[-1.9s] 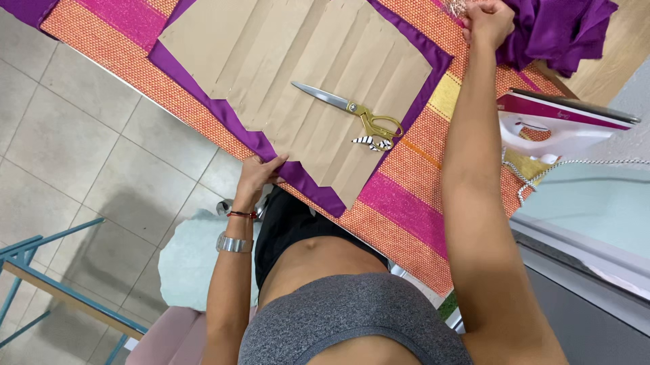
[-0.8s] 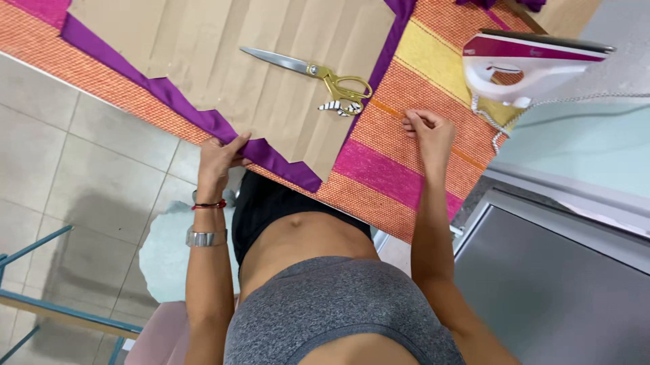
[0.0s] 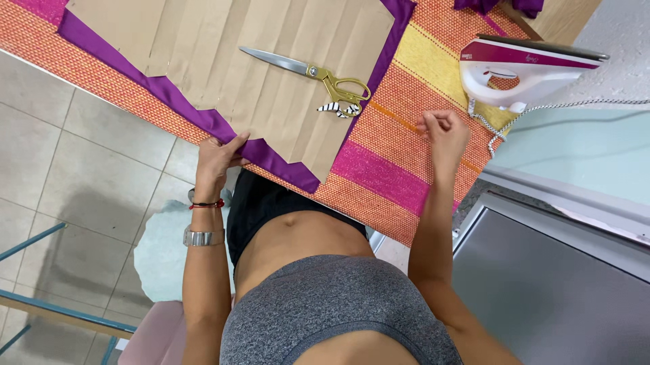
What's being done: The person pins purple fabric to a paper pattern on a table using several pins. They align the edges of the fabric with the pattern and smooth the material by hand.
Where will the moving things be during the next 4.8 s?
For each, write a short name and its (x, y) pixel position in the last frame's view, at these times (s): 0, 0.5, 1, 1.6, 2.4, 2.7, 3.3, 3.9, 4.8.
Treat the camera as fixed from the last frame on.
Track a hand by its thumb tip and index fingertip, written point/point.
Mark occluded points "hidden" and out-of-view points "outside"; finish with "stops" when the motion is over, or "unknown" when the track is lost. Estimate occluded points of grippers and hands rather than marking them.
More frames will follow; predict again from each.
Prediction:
right hand: (427, 114)/(428, 114) (407, 113)/(408, 97) (392, 99)/(397, 98) (280, 268)/(278, 265) (241, 119)/(246, 117) (240, 119)/(243, 118) (242, 122)/(244, 120) (242, 124)/(243, 121) (241, 121)/(239, 118)

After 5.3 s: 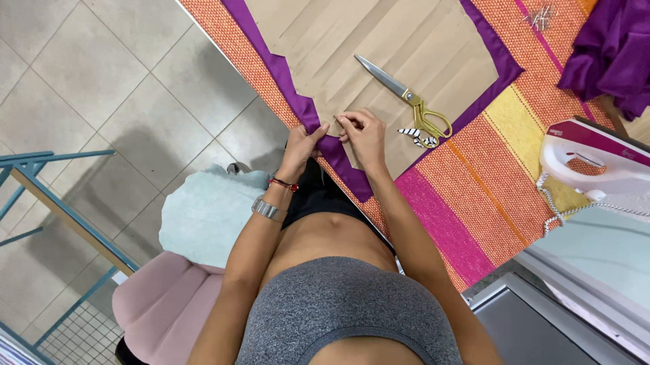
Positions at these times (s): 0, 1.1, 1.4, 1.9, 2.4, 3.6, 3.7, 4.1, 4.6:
small silver sewing pin: hidden hidden hidden hidden (472, 165) (354, 126) (352, 130) stops
left hand: (326, 125)/(326, 131) (335, 131)/(332, 137) (348, 125)/(342, 129) (341, 137)/(333, 144) stops
right hand: (339, 115)/(337, 113) (358, 116)/(357, 101) (356, 117)/(358, 102) (416, 131)/(421, 123) (473, 165)/(481, 168) (357, 132)/(355, 122) (353, 134)/(353, 117) (349, 129)/(348, 129) (350, 128)/(351, 129)

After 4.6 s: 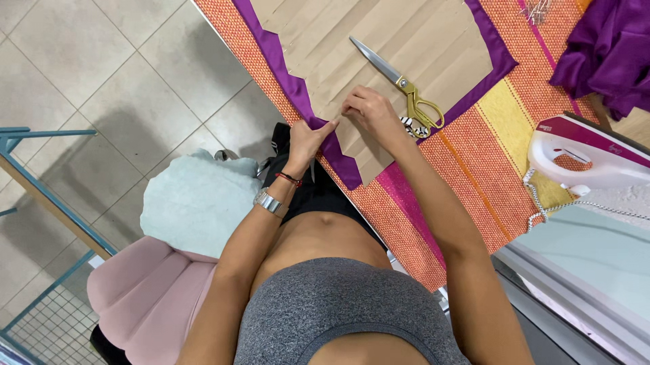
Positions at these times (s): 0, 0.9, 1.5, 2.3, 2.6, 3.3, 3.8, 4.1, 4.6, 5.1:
small silver sewing pin: hidden hidden hidden hidden hidden hidden (460, 158) (446, 147) (349, 123) (352, 126)
left hand: (335, 124)/(328, 129) (333, 125)/(328, 126) (328, 124)/(323, 122) (330, 125)/(326, 124) (347, 140)/(340, 141) (339, 133)/(334, 138) (336, 133)/(335, 141) (337, 134)/(335, 142) (344, 133)/(337, 140) (344, 131)/(338, 138)
right hand: (344, 111)/(344, 112) (343, 112)/(343, 113) (346, 113)/(341, 110) (347, 108)/(341, 105) (350, 112)/(346, 100) (466, 158)/(473, 156) (460, 158)/(468, 162) (445, 148)/(451, 148) (351, 125)/(353, 122) (354, 125)/(355, 123)

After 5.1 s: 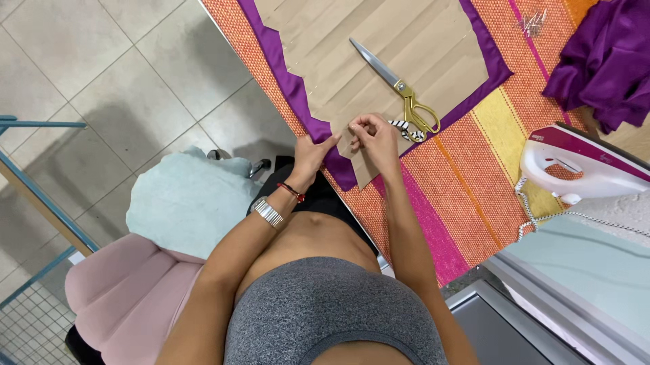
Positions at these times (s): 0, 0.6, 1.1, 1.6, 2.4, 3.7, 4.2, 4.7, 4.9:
left hand: (339, 132)/(333, 138) (338, 138)/(333, 143) (336, 138)/(333, 145) (335, 135)/(334, 141) (333, 135)/(334, 142) (351, 150)/(345, 155) (338, 153)/(334, 161) (346, 153)/(339, 160) (349, 153)/(342, 157)
right hand: (350, 125)/(351, 124) (343, 127)/(345, 126) (347, 124)/(346, 123) (345, 124)/(346, 124) (341, 127)/(344, 123) (386, 123)/(380, 113) (371, 153)/(362, 141) (447, 267)/(394, 230) (461, 259)/(426, 214)

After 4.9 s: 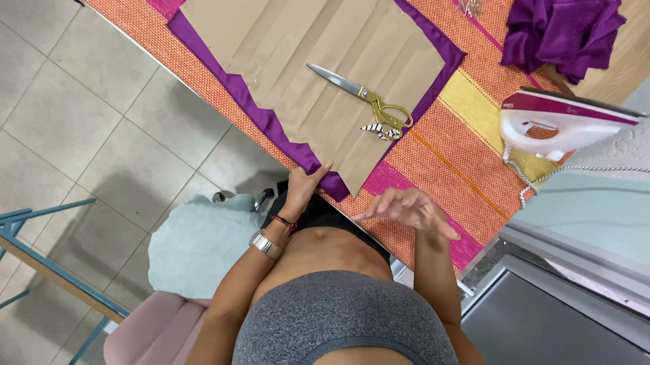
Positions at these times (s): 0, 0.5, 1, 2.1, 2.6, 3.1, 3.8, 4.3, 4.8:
small silver sewing pin: hidden hidden hidden hidden hidden (434, 146) (376, 150) (333, 153) (332, 155)
right hand: (453, 239)/(408, 205) (436, 241)/(388, 201) (459, 245)/(413, 189) (459, 165)/(464, 161) (432, 148)/(436, 147) (434, 147)/(436, 147) (375, 146)/(373, 143) (336, 151)/(338, 151) (338, 151)/(338, 154)

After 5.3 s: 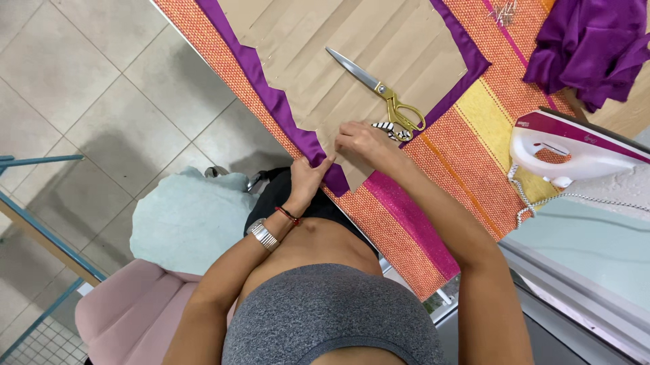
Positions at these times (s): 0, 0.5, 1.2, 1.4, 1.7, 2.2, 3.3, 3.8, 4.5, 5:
right hand: (340, 148)/(343, 148) (340, 149)/(344, 149) (339, 152)/(341, 151) (339, 150)/(339, 151) (338, 151)/(340, 151) (343, 145)/(344, 146) (343, 152)/(347, 152) (341, 153)/(339, 151) (339, 152)/(334, 146) (383, 188)/(406, 171)

